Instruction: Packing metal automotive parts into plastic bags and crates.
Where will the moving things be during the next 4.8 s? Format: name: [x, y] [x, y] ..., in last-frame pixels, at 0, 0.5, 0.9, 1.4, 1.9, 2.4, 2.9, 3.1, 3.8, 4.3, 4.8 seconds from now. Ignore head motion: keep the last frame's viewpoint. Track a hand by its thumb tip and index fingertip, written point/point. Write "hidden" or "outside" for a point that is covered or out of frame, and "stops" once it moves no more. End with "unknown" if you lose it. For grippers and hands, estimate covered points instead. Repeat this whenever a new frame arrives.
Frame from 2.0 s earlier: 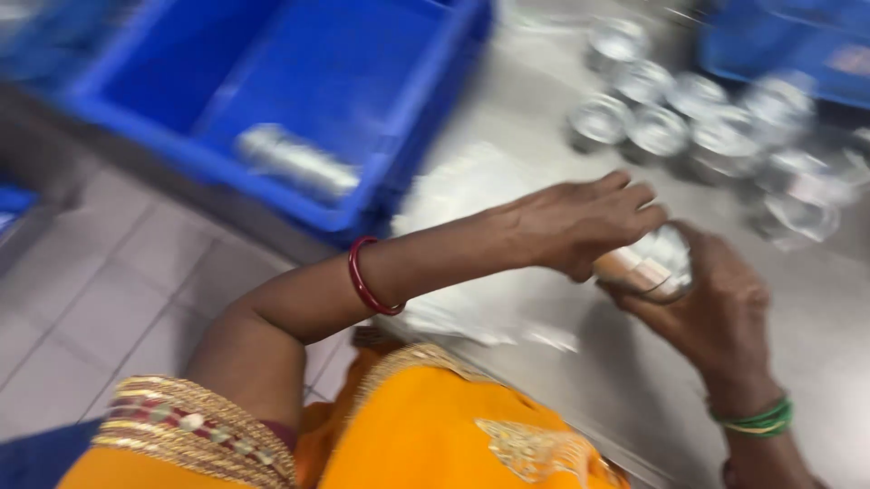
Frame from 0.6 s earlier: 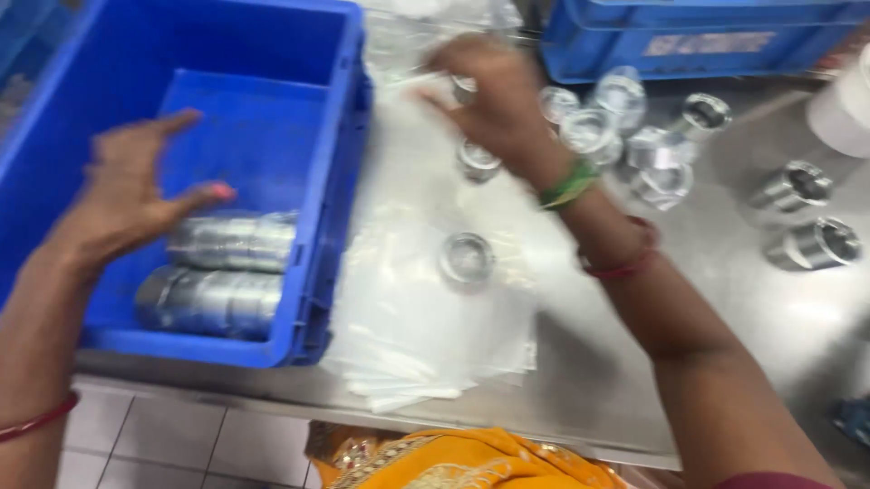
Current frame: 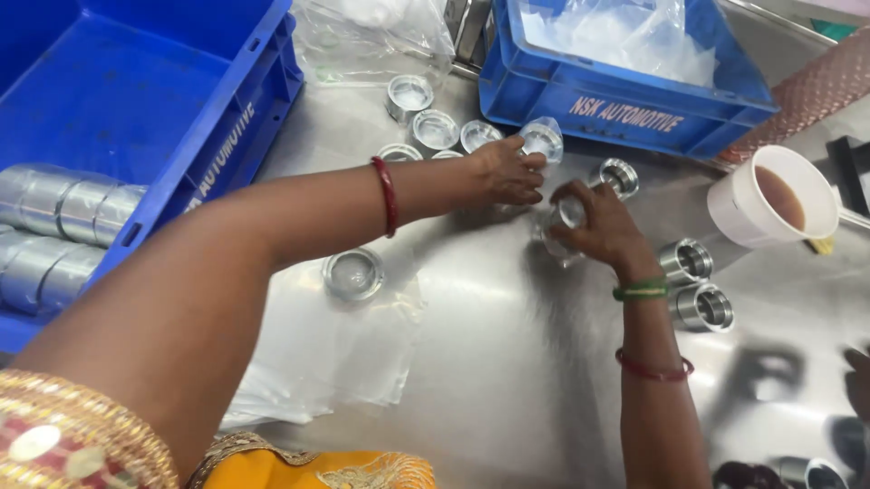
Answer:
short stack of bagged rings: [564, 224] [577, 335] [573, 374] [542, 353] [458, 312] outside outside outside hidden hidden hidden
short stack of bagged rings: [514, 183] [512, 209] [496, 257] [499, 323] [457, 294] outside outside outside hidden hidden hidden
bagged metal ring: [445, 196] [445, 196] [445, 196] [445, 196] [445, 196] [445, 196] [445, 196] [445, 196] [457, 183] [485, 205] [486, 205]
left hand: [489, 204]/[529, 200] [480, 234]/[541, 208] [481, 286]/[514, 243] [493, 371]/[525, 294] [446, 286]/[483, 247] outside outside outside [391, 169]/[401, 146] [401, 185]/[418, 175] [404, 188]/[418, 171]
right hand: [547, 233]/[557, 192] [550, 351]/[567, 310] [551, 383]/[569, 344] [511, 381]/[539, 303] [436, 337]/[467, 274] outside outside [19, 224]/[6, 193] [461, 233]/[466, 194] [474, 262]/[494, 209] [477, 260]/[494, 206]

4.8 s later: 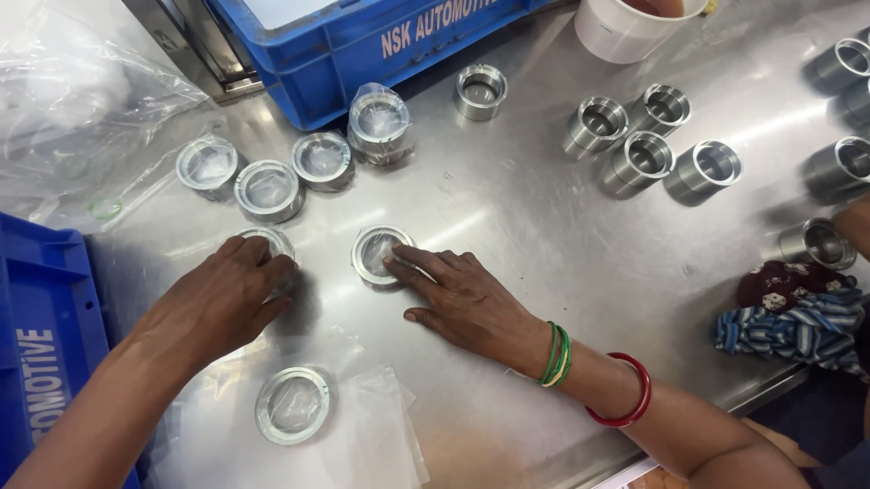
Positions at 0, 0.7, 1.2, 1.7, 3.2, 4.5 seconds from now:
bagged metal ring: [268, 254] [251, 249] [293, 288] [326, 301] [332, 292] [323, 292]
bare steel sleeve: [638, 164] [638, 164] [638, 164] [638, 164] [516, 299] [559, 305]
left hand: [283, 305]/[286, 273] [277, 279]/[228, 232] [312, 322]/[309, 258] [334, 342]/[334, 285] stops
right hand: [410, 323]/[389, 261] [415, 320]/[393, 269] [403, 324]/[388, 258] [409, 326]/[393, 261] [504, 319]/[532, 261] [522, 320]/[584, 261]

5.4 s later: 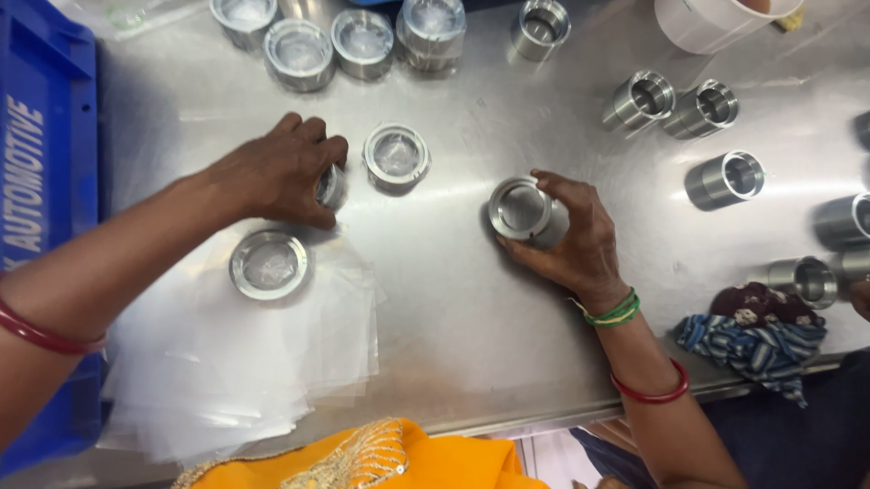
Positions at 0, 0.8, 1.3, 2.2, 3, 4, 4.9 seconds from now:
bagged metal ring: [326, 186] [336, 175] [316, 179] [313, 177] [323, 169] [316, 172] [315, 162]
bare steel sleeve: [526, 212] [496, 186] stops
bare steel sleeve: [639, 102] [607, 143] [597, 160] [583, 176] [548, 183] stops
bare steel sleeve: [725, 181] [725, 181] [725, 181] [725, 181] [718, 144] [628, 160] [630, 148]
left hand: [326, 227]/[338, 165] [335, 213]/[350, 155] [317, 218]/[330, 160] [317, 217]/[327, 160] [326, 210]/[330, 154] [320, 211]/[324, 158] [319, 202]/[328, 147]
right hand: [503, 235]/[548, 182] [578, 162]/[619, 108] [556, 184]/[646, 143] [541, 192]/[615, 150] [647, 139]/[706, 108] [589, 191]/[710, 145] [592, 168]/[692, 106]

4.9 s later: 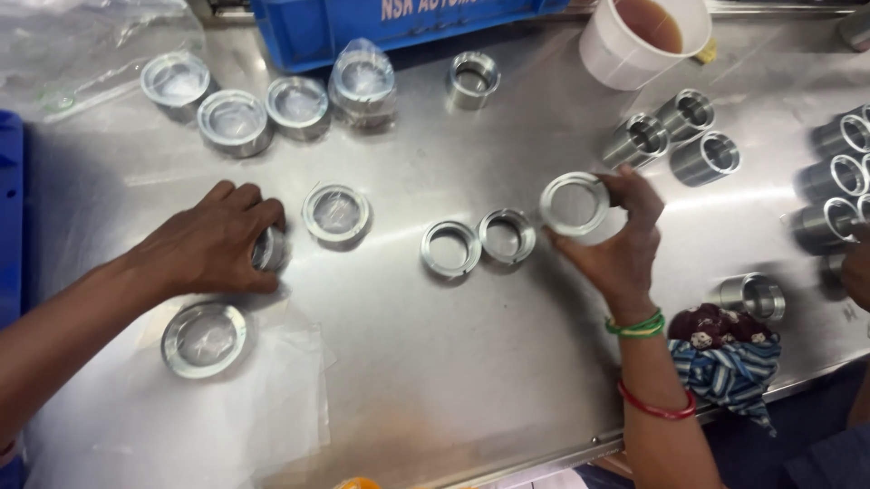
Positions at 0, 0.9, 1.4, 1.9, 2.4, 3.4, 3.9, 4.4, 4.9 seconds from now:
bagged metal ring: [266, 249] [266, 254] [271, 254] [276, 252] [281, 252] [277, 247] [268, 254] [286, 214] [278, 227]
bagged metal ring: [336, 215] [336, 215] [336, 215] [336, 215] [336, 215] [336, 215] [336, 215] [336, 215] [313, 219]
bare steel sleeve: [576, 206] [544, 217] stops
left hand: [272, 289]/[281, 231] [272, 296]/[278, 236] [276, 297]/[281, 240] [280, 295]/[286, 234] [283, 296]/[291, 233] [279, 290]/[289, 228] [265, 293]/[273, 229] [296, 242]/[276, 188] [284, 270]/[287, 204]
right hand: [544, 228]/[623, 169] [671, 196]/[690, 189] [673, 189]/[689, 182] [656, 203]/[669, 195] [645, 206]/[659, 201] [639, 201]/[650, 197] [633, 202]/[643, 199] [395, 237]/[398, 192] [276, 214]/[295, 177]

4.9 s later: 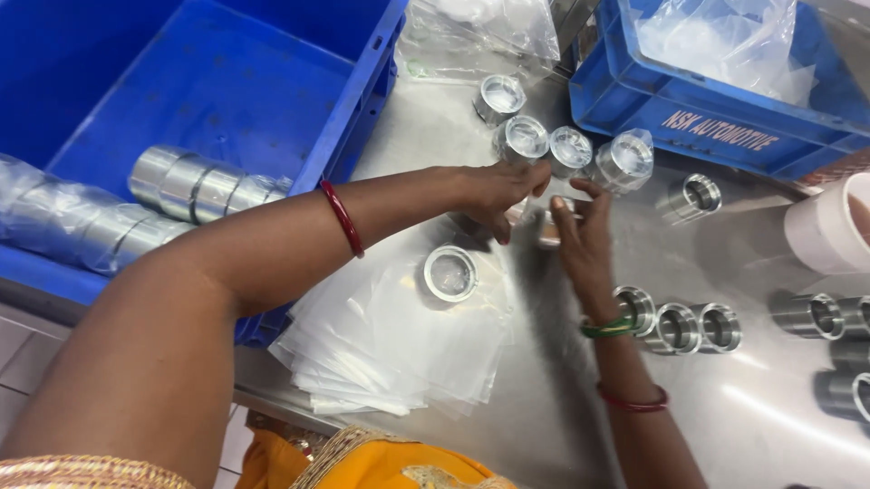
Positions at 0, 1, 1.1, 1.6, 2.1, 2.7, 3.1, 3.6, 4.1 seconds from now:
bagged metal ring: [514, 211] [506, 192] [507, 193] [513, 200] [530, 225] [553, 230] [562, 231] [558, 234] [539, 240]
bagged metal ring: [557, 224] hidden hidden hidden [542, 226] [564, 229] [571, 232] [571, 245] [550, 253]
bagged metal ring: [570, 149] [564, 188] [553, 214] [530, 204] hidden hidden hidden [585, 254] [562, 262]
short stack of bagged rings: [624, 162] [624, 162] [624, 162] [624, 162] [609, 159] [619, 203] [619, 238] [601, 263] [592, 236]
left hand: [495, 244]/[532, 199] [495, 237]/[516, 163] [500, 237]/[515, 164] [506, 249]/[543, 174] [510, 245]/[550, 202] [534, 251]/[576, 199] [538, 251]/[575, 202] [544, 262]/[576, 211] [516, 267]/[567, 222]
right hand: [544, 205]/[563, 186] [530, 196]/[561, 180] [524, 225]/[556, 195] [536, 190]/[540, 170] [578, 162]/[605, 136] [609, 217]/[603, 208] [596, 243]/[629, 220] [556, 280]/[593, 225] [580, 267]/[586, 200]

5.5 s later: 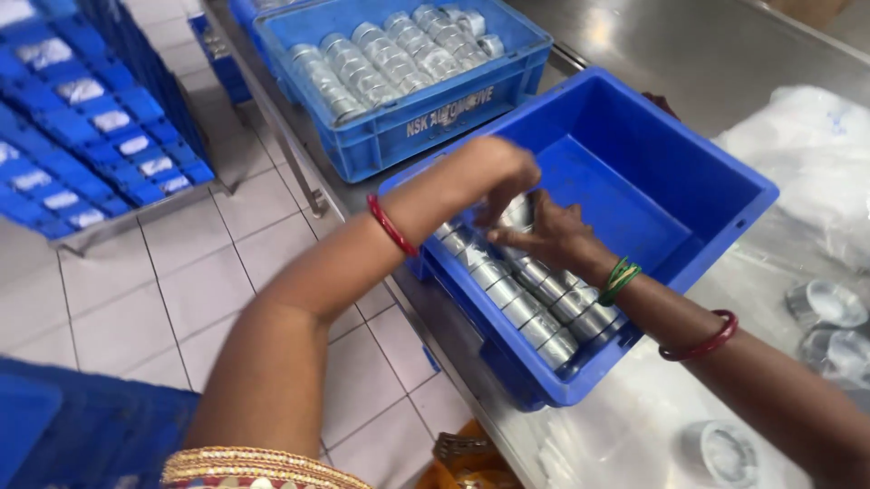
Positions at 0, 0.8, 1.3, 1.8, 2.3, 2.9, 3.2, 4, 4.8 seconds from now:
bagged metal ring: [510, 211] [477, 196] [477, 196] [477, 196] [477, 196] [477, 196] [477, 196] [477, 196] hidden
bagged metal ring: [517, 213] [485, 206] [466, 202] [466, 202] [466, 202] [466, 202] [466, 202] [466, 202] hidden
bagged metal ring: [522, 217] [543, 225] [557, 229] hidden hidden hidden hidden hidden hidden
short stack of bagged rings: hidden outside outside outside [867, 457] [846, 446] [827, 311] [617, 276] [702, 279]
bagged metal ring: [840, 353] [840, 353] [820, 353] outside outside [852, 441] [821, 304] [611, 270] [696, 271]
bagged metal ring: [822, 306] [822, 306] [822, 306] [843, 298] [832, 369] [845, 432] [811, 296] [601, 262] [690, 263]
left hand: [492, 232]/[508, 210] [542, 195]/[516, 198] [739, 276]/[751, 253] [813, 311]/outside [803, 373]/outside [797, 454]/[827, 429] [767, 323]/[850, 274] [599, 299]/[628, 252] outside/[706, 486]
right hand: [488, 235]/[518, 180] [685, 288]/[684, 257] [769, 333]/[842, 323] outside [846, 448]/outside [804, 457]/outside [769, 324]/outside [653, 210]/[650, 221] outside

